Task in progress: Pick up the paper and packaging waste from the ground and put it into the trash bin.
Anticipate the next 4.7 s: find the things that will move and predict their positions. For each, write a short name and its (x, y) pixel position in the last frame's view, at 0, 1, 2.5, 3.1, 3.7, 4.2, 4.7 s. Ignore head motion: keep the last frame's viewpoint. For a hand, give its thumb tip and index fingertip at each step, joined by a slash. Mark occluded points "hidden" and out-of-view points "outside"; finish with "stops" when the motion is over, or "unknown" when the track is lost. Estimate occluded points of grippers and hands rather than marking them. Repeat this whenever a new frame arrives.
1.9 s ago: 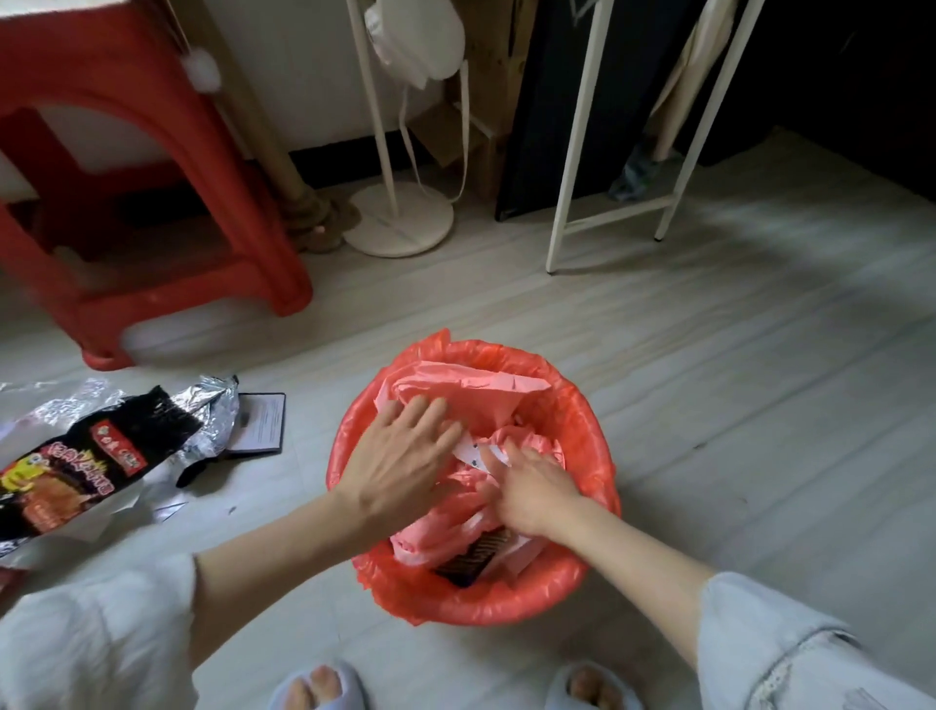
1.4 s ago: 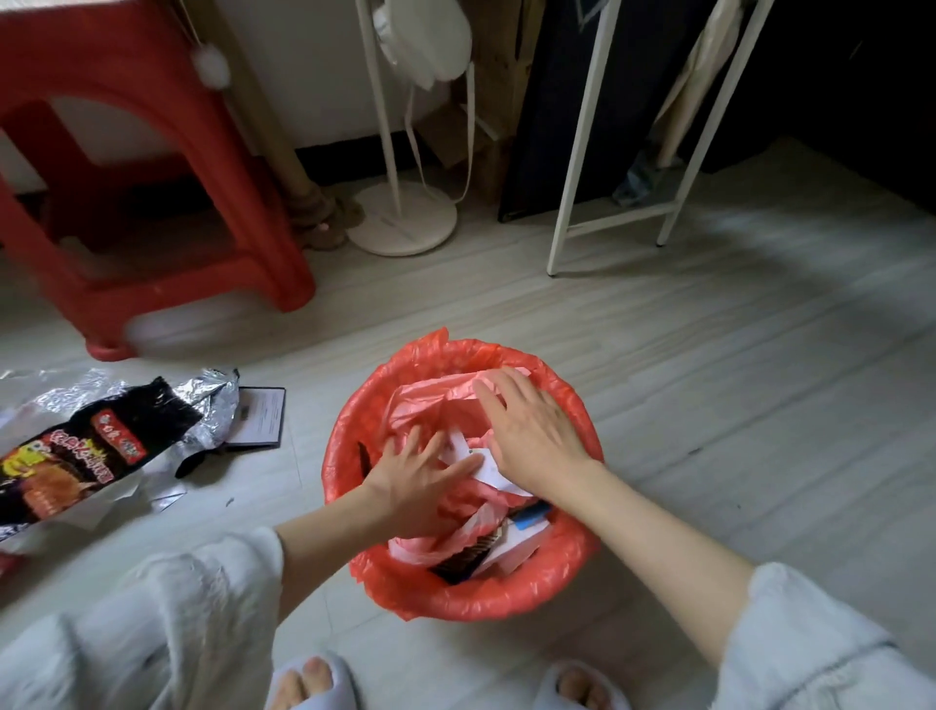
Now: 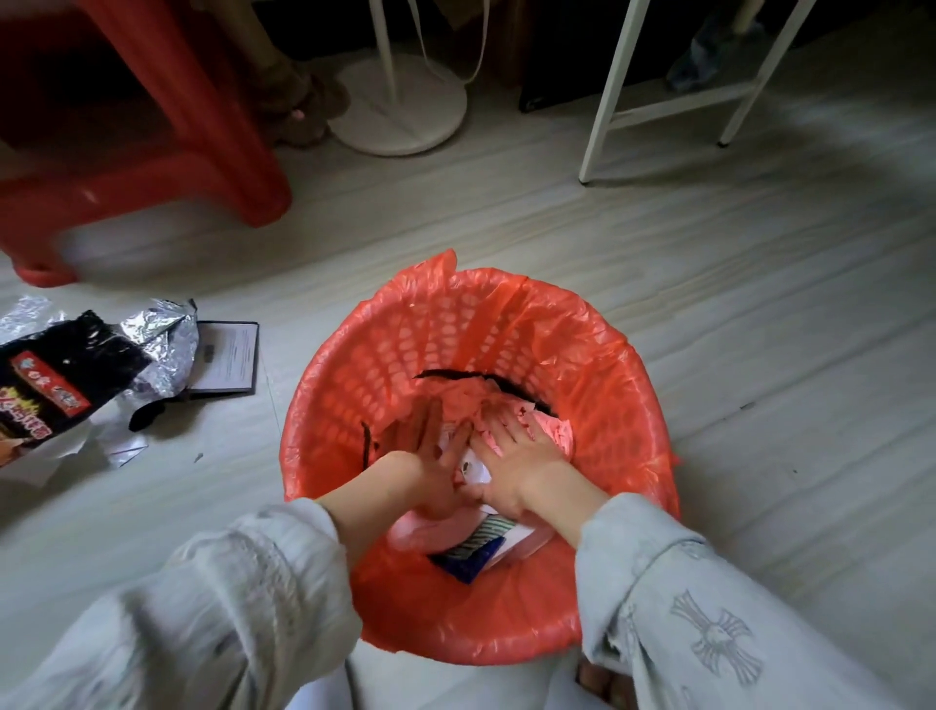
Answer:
black noodle packet with red and yellow print: (56, 388) (56, 388) (28, 404) (1, 389) outside outside outside
small white paper scrap: (124, 445) (124, 445) (124, 445) (124, 445) (124, 445) (124, 445) (94, 485)
crumpled pink plastic packaging: (471, 454) outside hidden hidden hidden hidden hidden

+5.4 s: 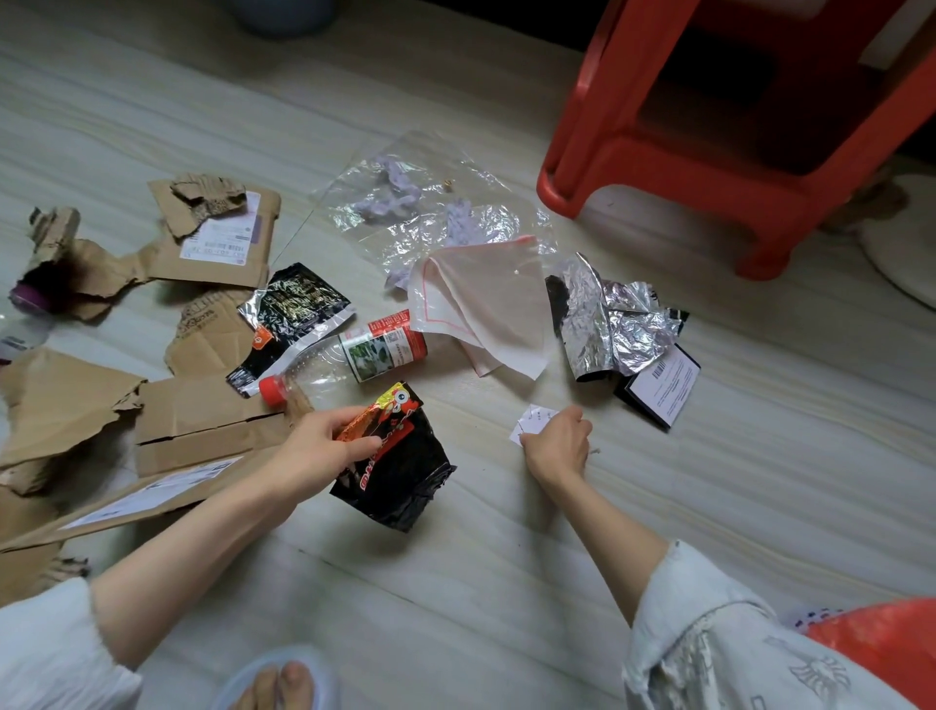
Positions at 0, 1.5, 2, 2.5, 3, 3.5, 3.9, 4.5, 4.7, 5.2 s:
black noodle packet with red and yellow print: (393, 458) (434, 450) (425, 453) (431, 455) (463, 477) hidden hidden hidden hidden outside
small white paper scrap: (532, 425) (618, 424) (618, 424) hidden hidden hidden hidden hidden hidden hidden
flat black packet with white label: (661, 384) (669, 382) (651, 407) (612, 413) (618, 420) outside hidden outside stops
left hand: (381, 440)/(398, 422) (419, 433)/(440, 415) (410, 437)/(430, 420) (417, 437)/(437, 421) (454, 447)/(452, 431) unknown
right hand: (530, 437)/(562, 419) (643, 421)/(646, 411) (627, 415)/(682, 421) (612, 457)/(633, 418) (692, 467)/(666, 440) unknown

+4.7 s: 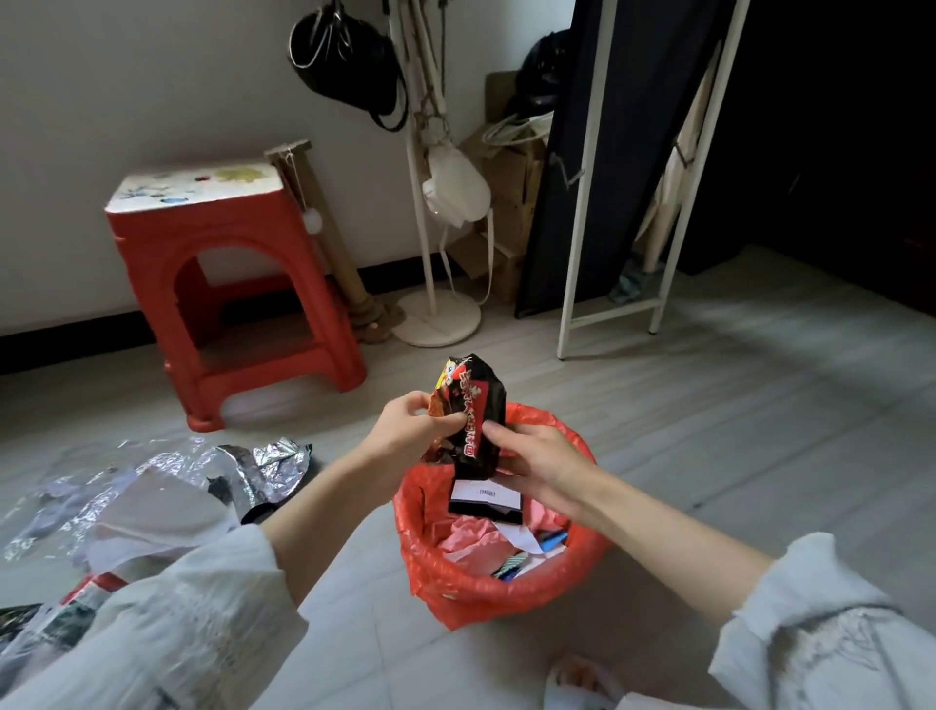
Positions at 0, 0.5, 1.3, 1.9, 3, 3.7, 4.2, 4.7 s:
black noodle packet with red and yellow print: (468, 414) (475, 449) (467, 496) (466, 499) (476, 491) stops
silver and black foil wrapper: (272, 473) (272, 473) (272, 473) (272, 473) (272, 473) (268, 469) (281, 499) (218, 647)
crumpled pink plastic packaging: (490, 539) (490, 539) (510, 531) (508, 530) hidden hidden hidden hidden
left hand: (467, 420)/(458, 412) (431, 453)/(413, 434) (412, 484)/(397, 444) (408, 483)/(398, 441) (36, 574)/(87, 546) (104, 613)/(126, 592) (133, 607)/(136, 571) (185, 628)/(157, 576)
right hand: (481, 430)/(466, 433) (494, 453)/(485, 444) (450, 528)/(461, 488) (452, 533)/(454, 489) (232, 556)/(243, 488) (224, 493)/(249, 476) (265, 506)/(260, 514) (175, 615)/(171, 621)

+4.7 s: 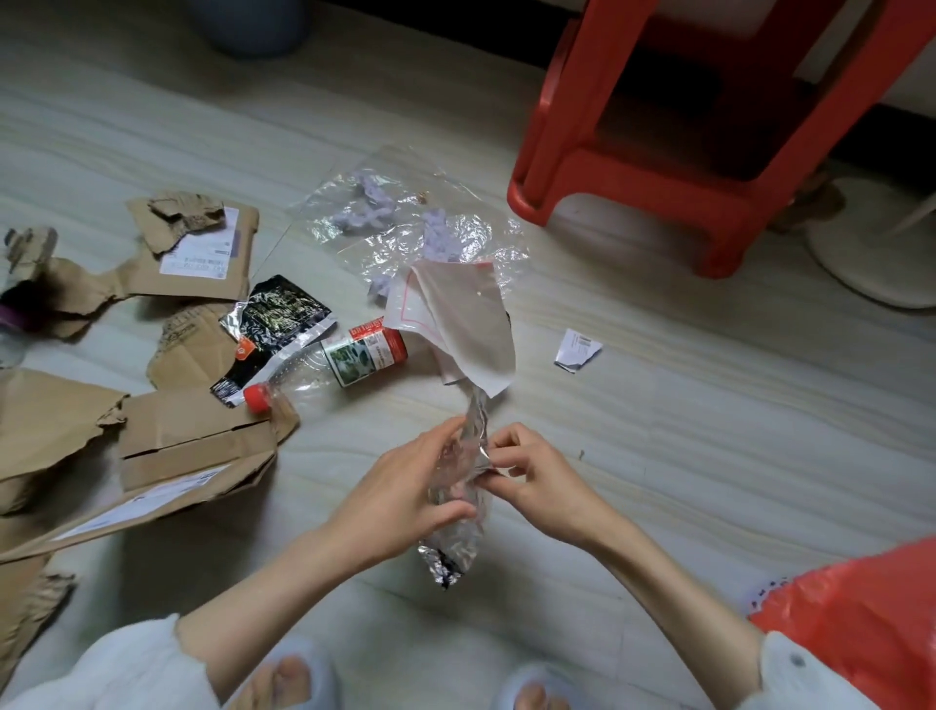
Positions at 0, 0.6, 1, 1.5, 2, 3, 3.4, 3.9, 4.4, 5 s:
silver and black foil wrapper: (458, 490) (394, 468) (379, 476) (399, 478) (838, 547) outside outside outside outside outside
folded white printed paper slip: (576, 350) (573, 349) (556, 350) (579, 384) outside hidden hidden hidden hidden hidden
left hand: (480, 507)/(469, 409) (341, 450)/(398, 426) (351, 442)/(392, 430) (394, 439)/(409, 443) (901, 550)/outside outside outside outside outside outside
right hand: (471, 474)/(461, 473) (587, 351)/(599, 335) (568, 360)/(567, 344) (581, 398)/(573, 390) outside outside outside outside outside outside

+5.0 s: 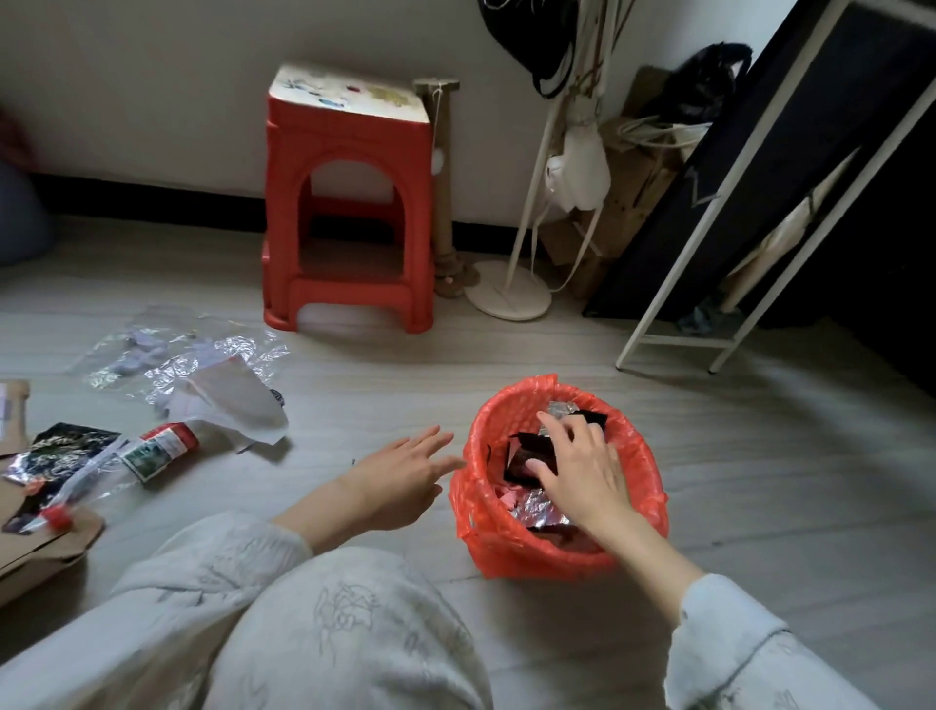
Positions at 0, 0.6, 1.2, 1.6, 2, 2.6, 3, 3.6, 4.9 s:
silver and black foil wrapper: (548, 464) (553, 462) (516, 407) hidden hidden hidden hidden hidden hidden
white paper wrapper with pink print: (231, 401) (231, 401) (231, 401) (226, 402) (248, 408) (236, 486) (235, 516) (209, 551) (170, 601)
small dark leaf-shaped scrap: (276, 397) (276, 397) (276, 397) (276, 397) (276, 397) (276, 397) (276, 397) (276, 397) (283, 440)
left hand: (444, 474)/(473, 443) (389, 459)/(415, 432) (187, 428)/(212, 412) (155, 437)/(162, 413) (193, 404)/(169, 398) (208, 433)/(199, 460) (201, 507)/(194, 508) (179, 519)/(188, 512) (176, 560)/(166, 555)
right hand: (529, 453)/(541, 418) (520, 444)/(520, 450) (291, 396)/(294, 370) (258, 390)/(262, 390) (296, 404)/(275, 407) (228, 531)/(234, 524) (258, 472)/(265, 457) (249, 508)/(242, 513) (302, 435)/(302, 435)

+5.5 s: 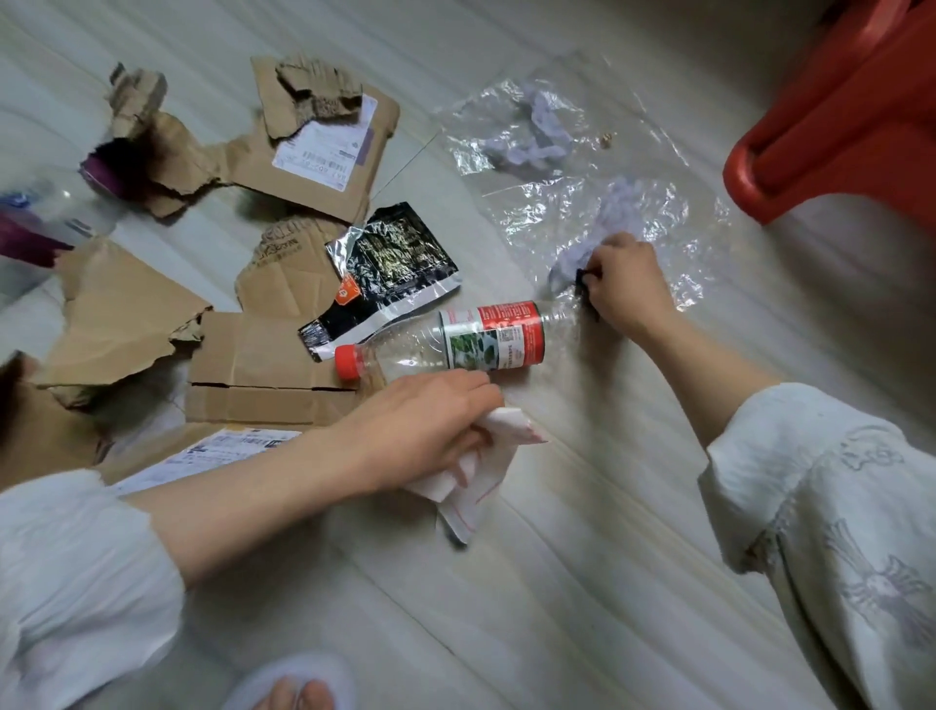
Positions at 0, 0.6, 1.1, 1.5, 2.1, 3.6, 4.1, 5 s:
white paper wrapper with pink print: (475, 466) (424, 370) (387, 325) (372, 351) (381, 344) hidden hidden outside
small dark leaf-shaped scrap: (585, 283) (532, 173) (514, 208) hidden hidden hidden hidden hidden
long crumpled white tissue: (603, 234) (517, 144) (489, 179) (487, 189) (585, 157) hidden hidden outside
small crumpled white tissue: (534, 135) (534, 135) (472, 182) (458, 207) (566, 175) hidden hidden outside
small glossy black sachet: (386, 274) (386, 274) (386, 274) (403, 258) (411, 256) hidden hidden outside
left hand: (488, 423)/(491, 407) (445, 335)/(432, 328) (390, 275)/(384, 282) (380, 296)/(382, 285) (359, 296)/(360, 249) unknown
right hand: (595, 273)/(592, 273) (531, 164)/(535, 166) (512, 193)/(532, 200) (491, 206)/(491, 208) (599, 183)/(592, 190) unknown

